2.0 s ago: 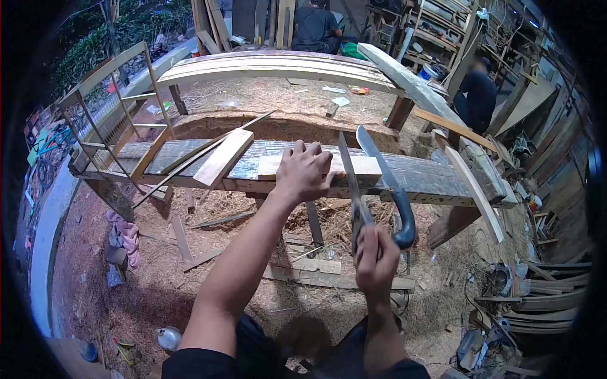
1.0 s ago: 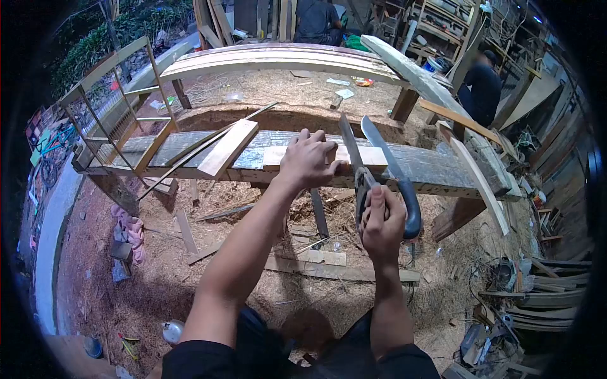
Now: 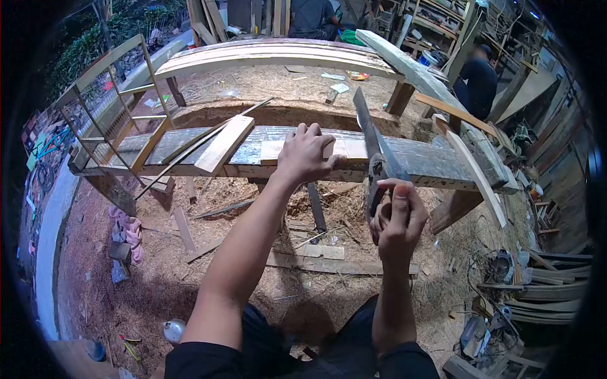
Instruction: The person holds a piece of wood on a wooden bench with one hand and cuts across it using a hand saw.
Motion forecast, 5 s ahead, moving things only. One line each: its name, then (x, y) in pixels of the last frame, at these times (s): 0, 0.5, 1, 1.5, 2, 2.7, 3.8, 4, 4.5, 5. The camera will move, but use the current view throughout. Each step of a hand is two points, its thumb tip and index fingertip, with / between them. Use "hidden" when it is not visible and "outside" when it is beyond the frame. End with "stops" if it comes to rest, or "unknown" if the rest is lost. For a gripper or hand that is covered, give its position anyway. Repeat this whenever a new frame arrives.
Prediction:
hand saw: (374, 156) (372, 175) (387, 187) (387, 185) (387, 190) (387, 191) (358, 158) (356, 162) (350, 166) (357, 180)
left hand: (337, 159)/(331, 140) (334, 158)/(326, 138) (340, 164)/(336, 135) (344, 162)/(336, 136) (345, 162)/(338, 137) (345, 164)/(337, 138) (328, 127)/(318, 133) (318, 124)/(311, 133) (321, 132)/(317, 128) (318, 131)/(316, 130)
right hand: (399, 186)/(380, 186) (395, 214)/(389, 195) (403, 242)/(398, 217) (403, 244)/(397, 218) (403, 243)/(398, 219) (403, 244)/(396, 220) (393, 194)/(384, 190) (392, 192)/(379, 208) (373, 182)/(368, 207) (379, 197)/(386, 220)

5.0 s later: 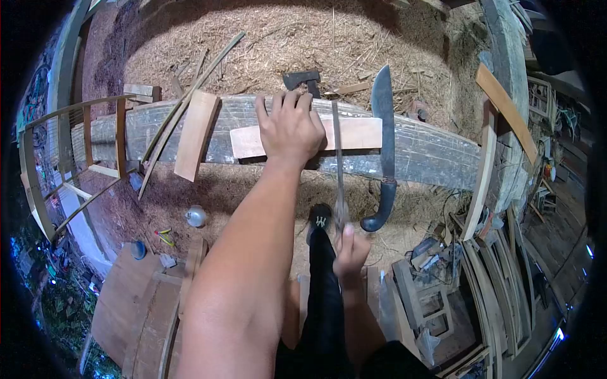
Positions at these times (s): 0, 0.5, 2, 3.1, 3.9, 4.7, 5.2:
hand saw: (340, 182) (344, 188) (339, 139) (342, 182) (340, 161) (338, 144) (405, 143)
right hand: (345, 228)/(342, 249) (351, 233)/(343, 256) (355, 186)/(348, 221) (351, 236)/(347, 258) (351, 203)/(347, 230) (348, 185)/(343, 214) (408, 215)/(388, 247)

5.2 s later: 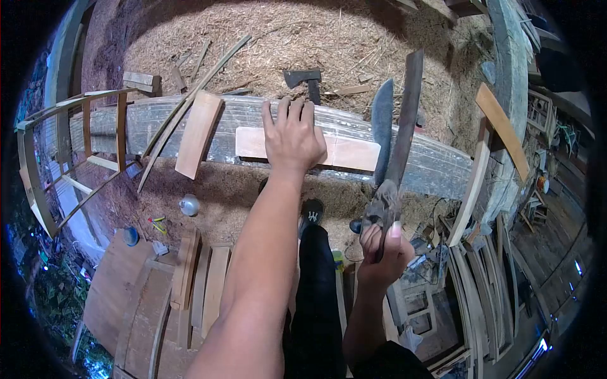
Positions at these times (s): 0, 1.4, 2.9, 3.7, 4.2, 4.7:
hand saw: (398, 161) (330, 197) (331, 191) (325, 185) (335, 178) (336, 196)
right hand: (394, 228)/(375, 254) (326, 240)/(316, 254) (331, 234)/(322, 251) (323, 229)/(319, 246) (333, 227)/(325, 244) (335, 243)/(325, 260)

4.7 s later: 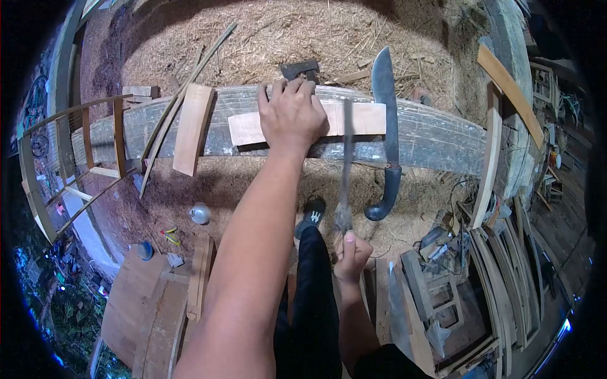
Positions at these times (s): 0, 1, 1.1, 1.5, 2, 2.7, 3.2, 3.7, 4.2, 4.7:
hand saw: (345, 180) (341, 163) (342, 162) (341, 163) (341, 164) (342, 169) (341, 137) (344, 172) (341, 145) (344, 148)
right hand: (349, 232)/(340, 253) (345, 212)/(338, 235) (345, 210)/(338, 232) (345, 206)/(338, 231) (347, 211)/(340, 234) (348, 214)/(339, 238) (351, 184)/(340, 214) (353, 217)/(342, 244) (351, 196)/(343, 227) (353, 198)/(342, 226)

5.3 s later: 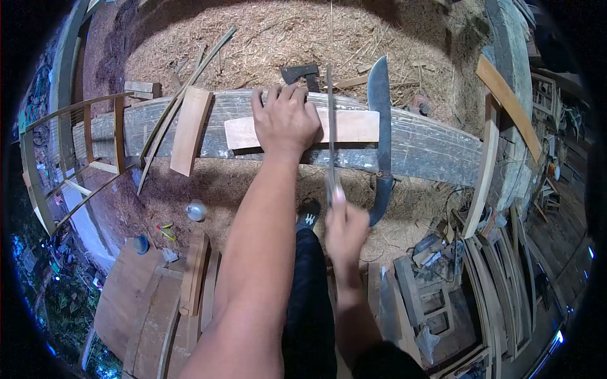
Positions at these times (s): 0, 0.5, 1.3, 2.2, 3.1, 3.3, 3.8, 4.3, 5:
hand saw: (332, 147) (342, 157) (335, 157) (333, 169) (341, 188) (340, 187) (332, 170) (332, 164) (341, 145)
pale rectangular wood block: (302, 128) (302, 129) (301, 129) (302, 129) (302, 128) (301, 129) (302, 126) (294, 117) (294, 104)
left hand: (306, 103)/(303, 91) (302, 103)/(302, 90) (303, 104)/(302, 90) (302, 103)/(303, 91) (303, 104)/(303, 90) (309, 103)/(303, 86) (312, 93)/(301, 95) (294, 86)/(288, 88) (300, 80)/(293, 90)
right hand: (340, 189)/(329, 220) (343, 204)/(333, 231) (340, 206)/(332, 235) (336, 219)/(326, 249) (337, 258)/(338, 257) (340, 252)/(342, 265) (338, 228)/(329, 244) (350, 229)/(342, 250) (370, 202)/(362, 232)

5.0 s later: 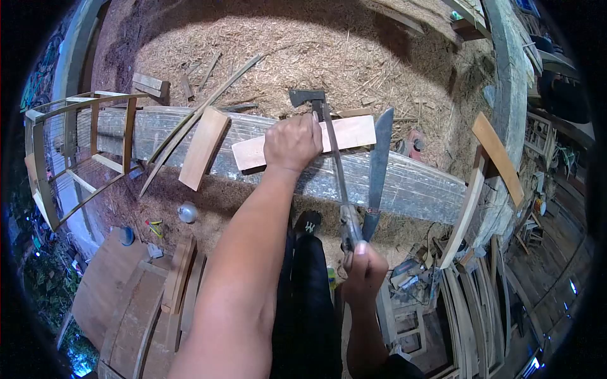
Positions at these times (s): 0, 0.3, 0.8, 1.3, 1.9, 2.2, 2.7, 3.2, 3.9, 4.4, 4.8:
hand saw: (342, 189) (339, 182) (334, 149) (333, 143) (333, 162) (337, 183) (338, 176) stops
right hand: (360, 240)/(351, 263) (355, 234)/(347, 256) (348, 197)/(337, 220) (343, 201)/(340, 225) (340, 216)/(334, 229) (349, 237)/(342, 254) (355, 223)/(347, 246) (341, 224)/(342, 234) (344, 220)/(343, 239) stops

